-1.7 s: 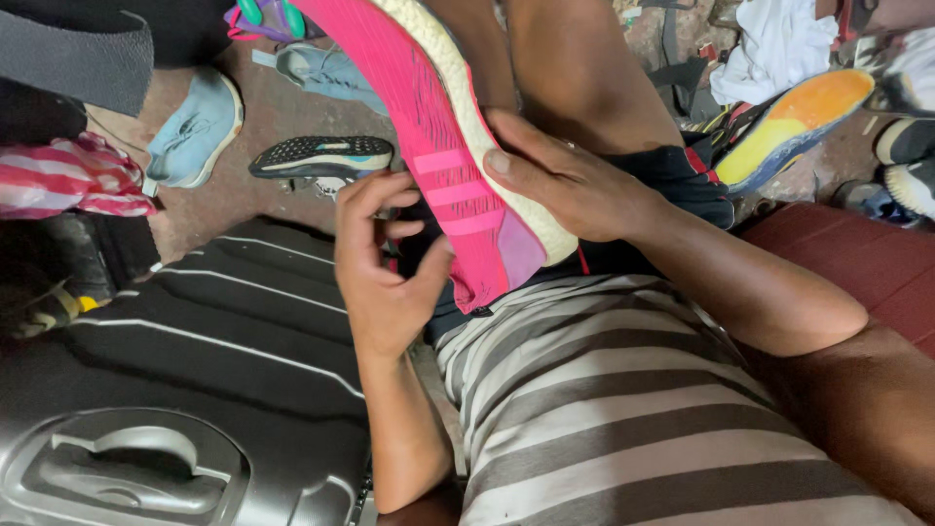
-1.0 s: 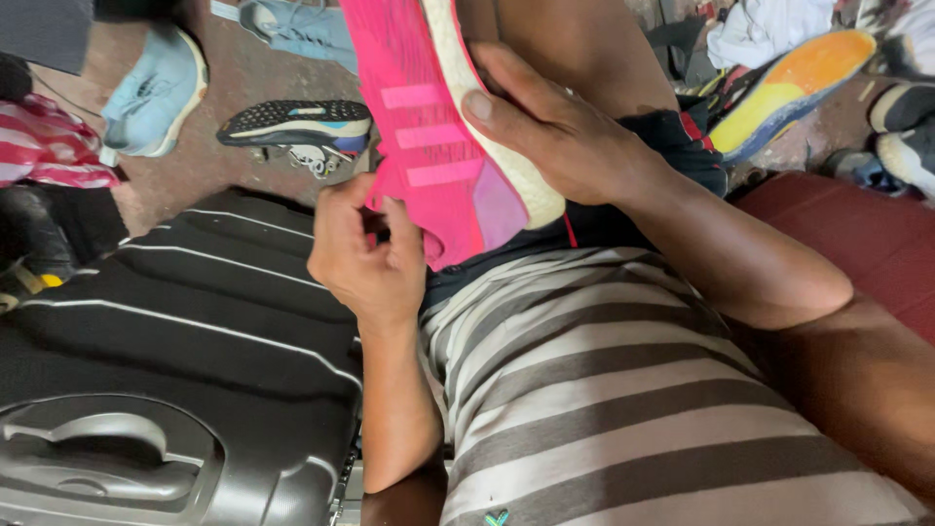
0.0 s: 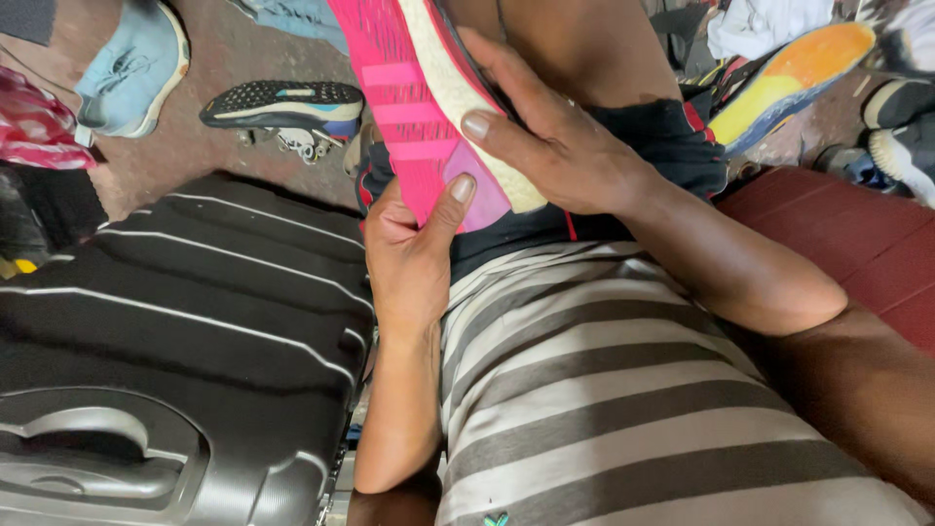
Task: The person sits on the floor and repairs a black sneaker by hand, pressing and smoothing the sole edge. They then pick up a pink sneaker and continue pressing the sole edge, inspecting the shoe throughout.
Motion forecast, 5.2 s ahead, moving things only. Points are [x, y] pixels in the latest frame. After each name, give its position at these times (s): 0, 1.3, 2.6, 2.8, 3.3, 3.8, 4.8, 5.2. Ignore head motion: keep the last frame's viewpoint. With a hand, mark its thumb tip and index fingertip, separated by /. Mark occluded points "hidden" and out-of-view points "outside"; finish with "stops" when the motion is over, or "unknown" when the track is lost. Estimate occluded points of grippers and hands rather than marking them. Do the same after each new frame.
pink sneaker: [421, 95] [429, 90] [468, 84] [472, 84] [493, 102] [482, 105] [493, 143] [489, 152]
left hand: [468, 183]/[462, 155] [401, 184]/[405, 199] [493, 190]/[495, 173] [505, 202]/[502, 165] [530, 234]/[515, 192] [532, 233]/[514, 195] [472, 120]/[440, 84] [460, 119]/[438, 109]
right hand: [473, 125]/[463, 37] [484, 140]/[484, 26] [490, 108]/[502, 3] [496, 97]/[495, 9] [523, 73]/[492, 24] [539, 49]/[516, 39] [509, 74]/outside [487, 82]/[451, 3]

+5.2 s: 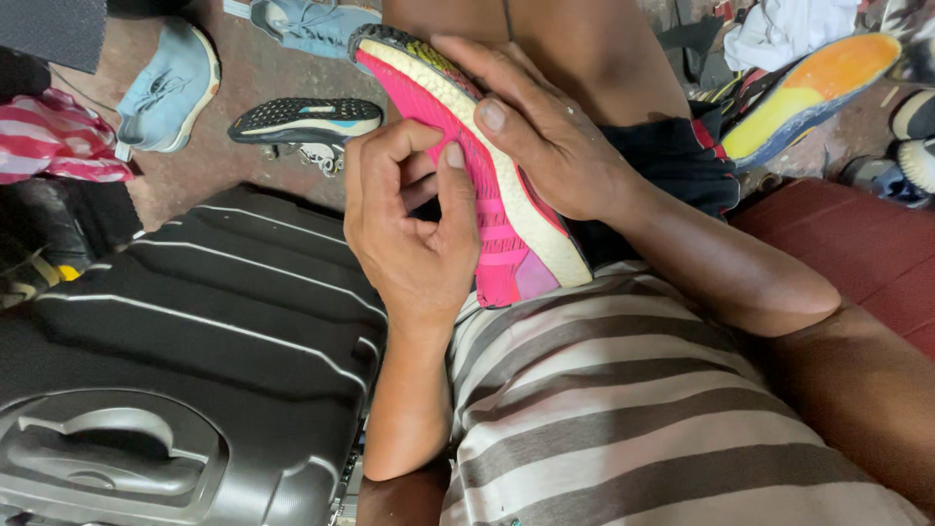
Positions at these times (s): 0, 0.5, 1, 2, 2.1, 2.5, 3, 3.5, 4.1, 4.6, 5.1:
pink sneaker: [485, 175] [484, 188] [484, 195] [459, 155] [454, 155] [451, 155] [485, 167] [498, 187] [502, 224] [464, 170] [494, 115]
left hand: [457, 146]/[436, 139] [462, 150]/[448, 147] [464, 167]/[455, 176] [466, 167]/[421, 141] [463, 166]/[420, 148] [463, 168]/[420, 165] [453, 140]/[441, 129] [451, 151]/[446, 128] [400, 162]/[428, 165] [373, 156]/[396, 185] [378, 96]/[382, 86]
right hand: [482, 113]/[448, 43] [475, 130]/[454, 58] [466, 152]/[438, 73] [479, 120]/[435, 47] [470, 129]/[435, 51] [454, 154]/[435, 64] [518, 142]/[460, 49] [491, 112]/[419, 38] [450, 158]/[388, 66] [420, 230]/[402, 74] [530, 135]/[491, 101]

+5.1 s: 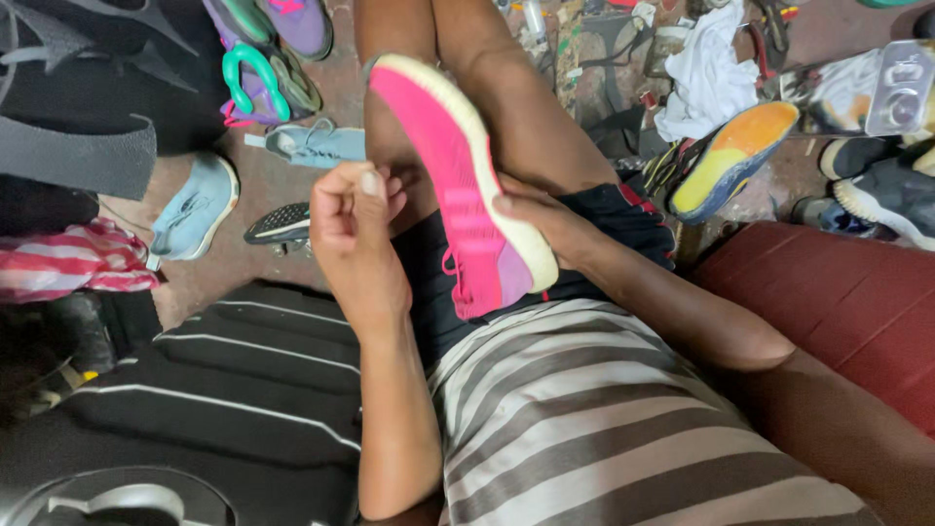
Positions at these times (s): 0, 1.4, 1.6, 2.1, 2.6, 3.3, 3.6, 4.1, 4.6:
pink sneaker: [467, 190] [477, 252] [477, 265] [467, 309] [466, 314] [479, 315] [484, 292] [476, 310] [429, 312]
left hand: [368, 184]/[371, 177] [512, 351]/[492, 328] [535, 366]/[517, 349] [469, 404]/[459, 404] [468, 404]/[456, 401] [496, 378]/[483, 371] [494, 364]/[480, 379] [439, 355]/[420, 373] [398, 359]/[371, 378]
right hand: [496, 203]/[466, 180] [516, 218]/[470, 245] [515, 219]/[469, 248] [506, 277]/[457, 299] [500, 288]/[450, 307] [506, 288]/[448, 301] [517, 257]/[471, 278] [538, 246]/[477, 256] [592, 100]/[578, 108]

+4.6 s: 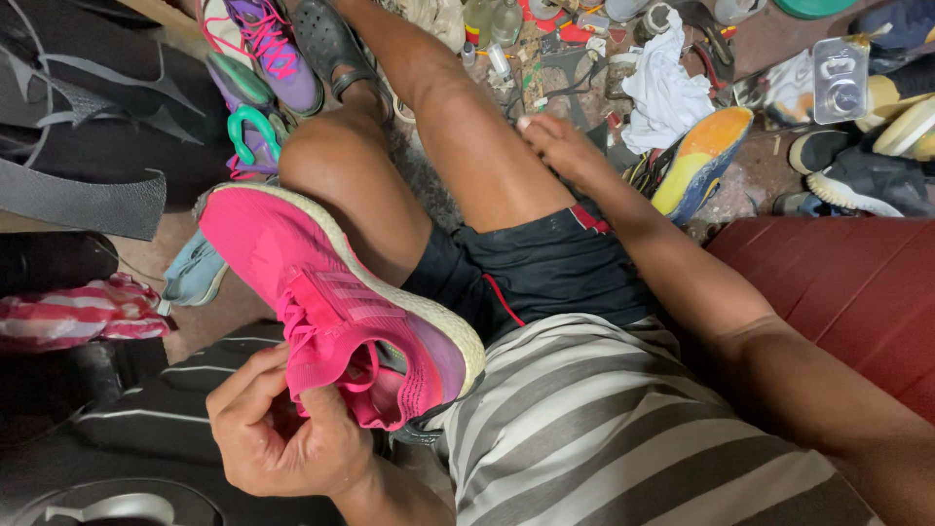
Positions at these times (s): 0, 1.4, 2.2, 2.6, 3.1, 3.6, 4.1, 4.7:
pink sneaker: [343, 302] [335, 297] [319, 260] [307, 246] [292, 209] [232, 138] [370, 45] outside
left hand: [311, 345]/[290, 366] [307, 340]/[286, 354] [291, 307]/[268, 314] [282, 289]/[263, 300] [261, 254]/[237, 266] [123, 169]/[146, 183] outside/[281, 2] outside
right hand: [525, 121]/[518, 131] [634, 110]/[606, 121] [704, 134]/[676, 142] [721, 165]/[694, 170] [718, 161]/[695, 167] [700, 146]/[682, 154] [684, 144]/[671, 152] [682, 95]/[676, 109]

